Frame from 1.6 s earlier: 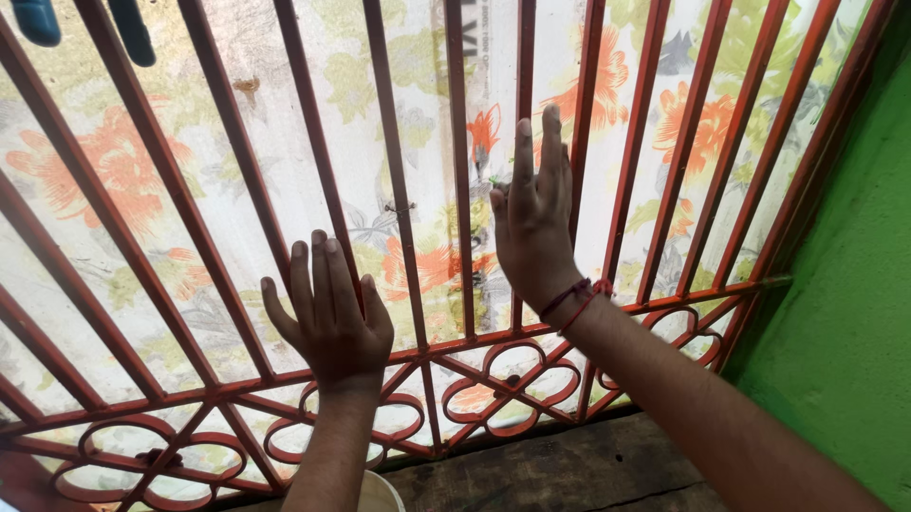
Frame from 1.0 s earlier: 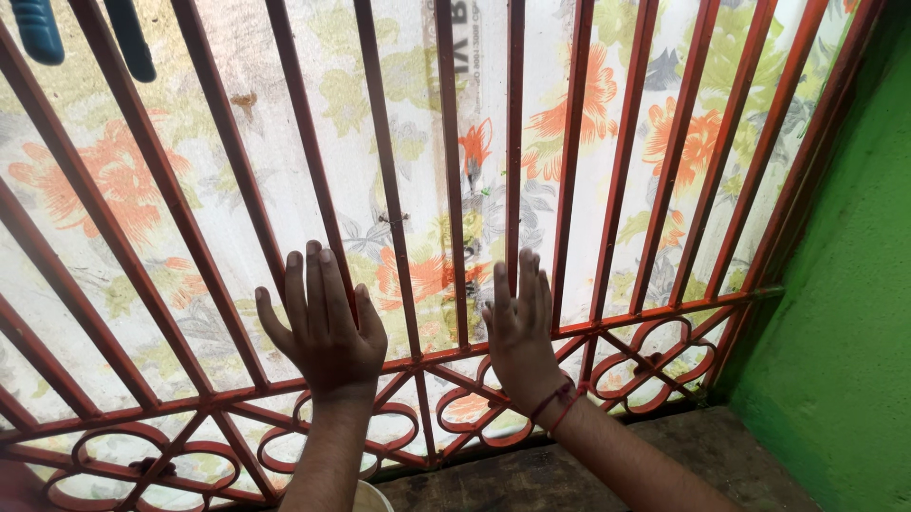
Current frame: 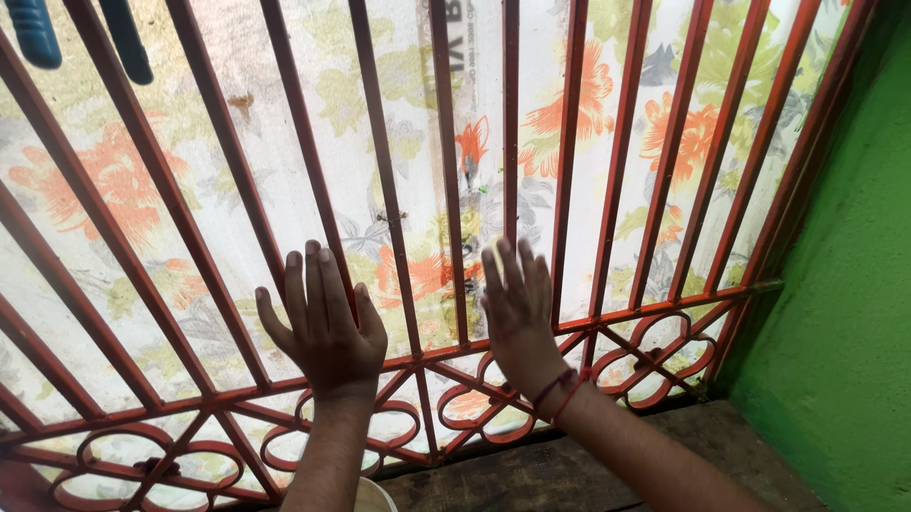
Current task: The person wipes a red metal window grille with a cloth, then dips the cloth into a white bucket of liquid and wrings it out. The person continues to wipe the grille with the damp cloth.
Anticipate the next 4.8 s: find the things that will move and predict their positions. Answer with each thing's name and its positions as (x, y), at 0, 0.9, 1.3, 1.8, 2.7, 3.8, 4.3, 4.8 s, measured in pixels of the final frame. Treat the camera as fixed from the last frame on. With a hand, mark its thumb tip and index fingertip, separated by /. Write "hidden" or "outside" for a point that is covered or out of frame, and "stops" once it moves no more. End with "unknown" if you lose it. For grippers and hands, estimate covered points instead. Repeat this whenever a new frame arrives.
small grey cloth: hidden (545, 198) (570, 175) (603, 144) hidden hidden hidden hidden
right hand: (486, 295)/(486, 254) (545, 197)/(563, 137) (535, 303)/(534, 261) (542, 227)/(526, 184) (542, 264)/(531, 222) (597, 167)/(620, 120) (579, 288)/(581, 249) (612, 134)/(615, 69)

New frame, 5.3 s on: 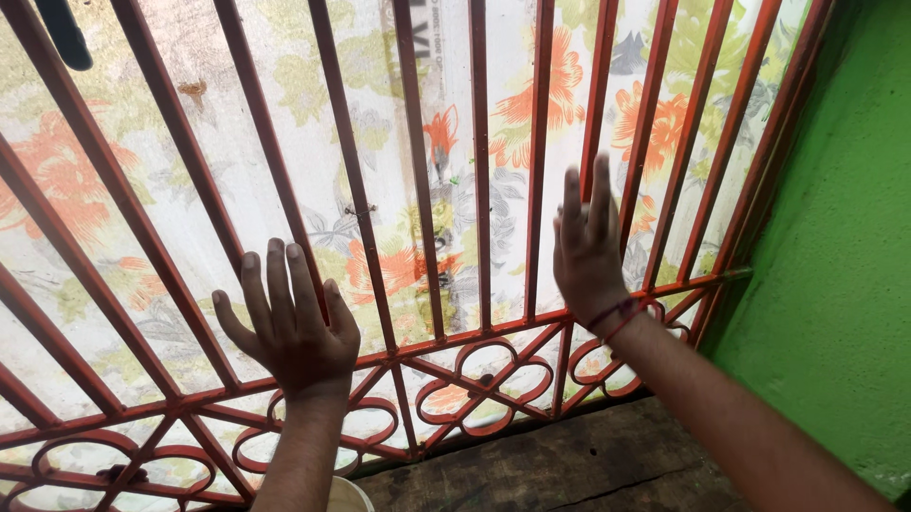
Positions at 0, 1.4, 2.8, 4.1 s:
right hand: (564, 217)/(571, 176) (520, 293)/(503, 261) (535, 294)/(501, 268) (595, 163)/(576, 118)

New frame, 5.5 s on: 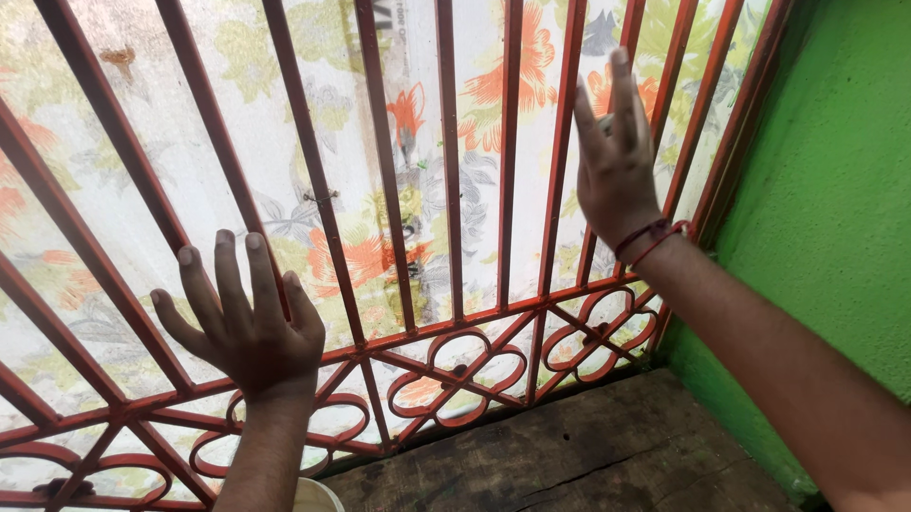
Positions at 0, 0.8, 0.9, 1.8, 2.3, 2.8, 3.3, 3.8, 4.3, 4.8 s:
small grey cloth: (606, 128) hidden hidden (570, 263) (610, 123) (563, 262) (661, 98) (642, 183) (621, 228) (625, 216)
right hand: (606, 128)/(572, 79) (600, 219)/(589, 186) (605, 166)/(599, 123) (578, 264)/(583, 221) (591, 126)/(593, 75) (567, 269)/(571, 226) (670, 98)/(689, 38) (637, 196)/(634, 137) (627, 235)/(628, 197) (616, 221)/(624, 176)

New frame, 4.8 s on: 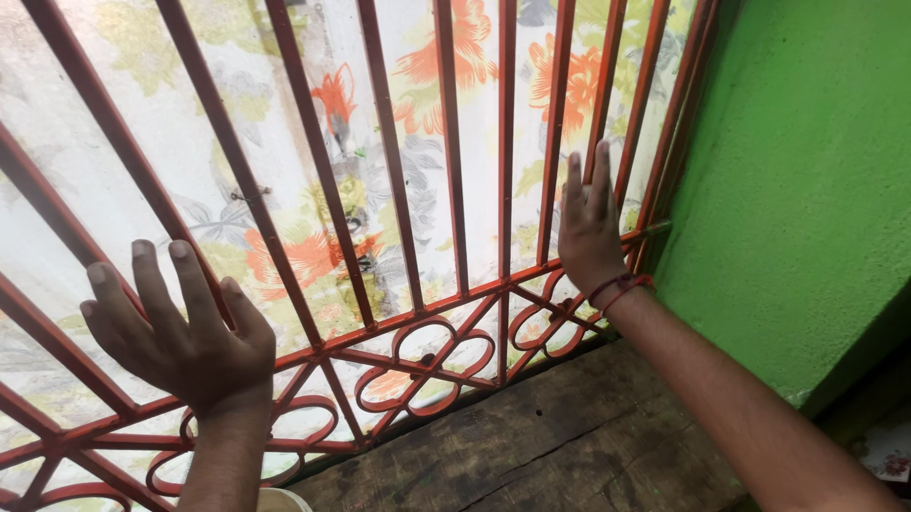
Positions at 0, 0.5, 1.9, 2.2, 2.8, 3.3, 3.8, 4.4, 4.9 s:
small grey cloth: (581, 196) (583, 183) (574, 235) (576, 229) (607, 207) (619, 121) (598, 215) (636, 185) (672, 157)
left hand: (219, 295)/(180, 253) (221, 292)/(177, 246) (411, 271)/(392, 227) (422, 245)/(407, 197) (412, 247)/(407, 201) (406, 246)/(403, 200) (411, 239)/(408, 194) stops
right hand: (573, 201)/(576, 156) (591, 191)/(599, 147) (577, 246)/(555, 196) (577, 249)/(561, 197) (610, 212)/(617, 174) (609, 134)/(600, 81) (609, 216)/(598, 177) (623, 187)/(599, 129) (681, 165)/(699, 120)

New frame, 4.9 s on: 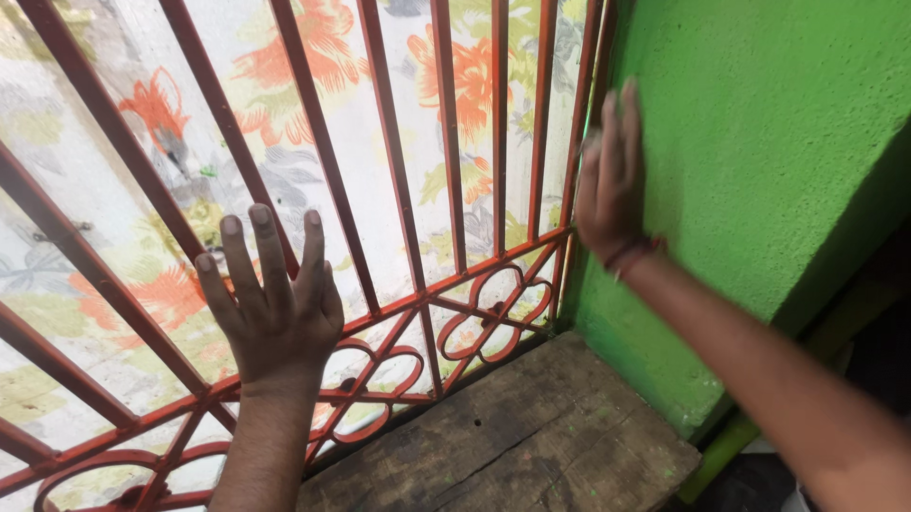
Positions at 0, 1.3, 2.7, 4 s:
small grey cloth: (591, 139) hidden (550, 217) (530, 346)
right hand: (602, 147)/(612, 98) (574, 187)/(572, 145) (546, 237)/(562, 190) (538, 368)/(536, 338)

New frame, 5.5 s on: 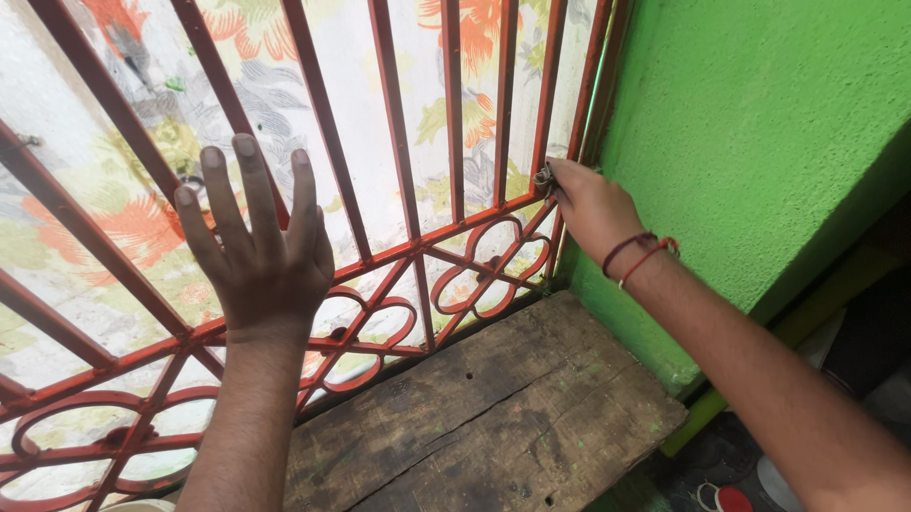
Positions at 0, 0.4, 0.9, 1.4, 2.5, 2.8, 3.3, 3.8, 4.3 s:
small grey cloth: (545, 179) (550, 194) (554, 196) (518, 209) (521, 212) (519, 221) (478, 228) (472, 244) (477, 242)
right hand: (557, 189)/(548, 164) (583, 205)/(553, 170) (582, 204)/(556, 173) (538, 218)/(519, 177) (533, 219)/(518, 184) (550, 228)/(520, 188) (499, 228)/(475, 199) (507, 245)/(472, 199) (518, 254)/(476, 209)

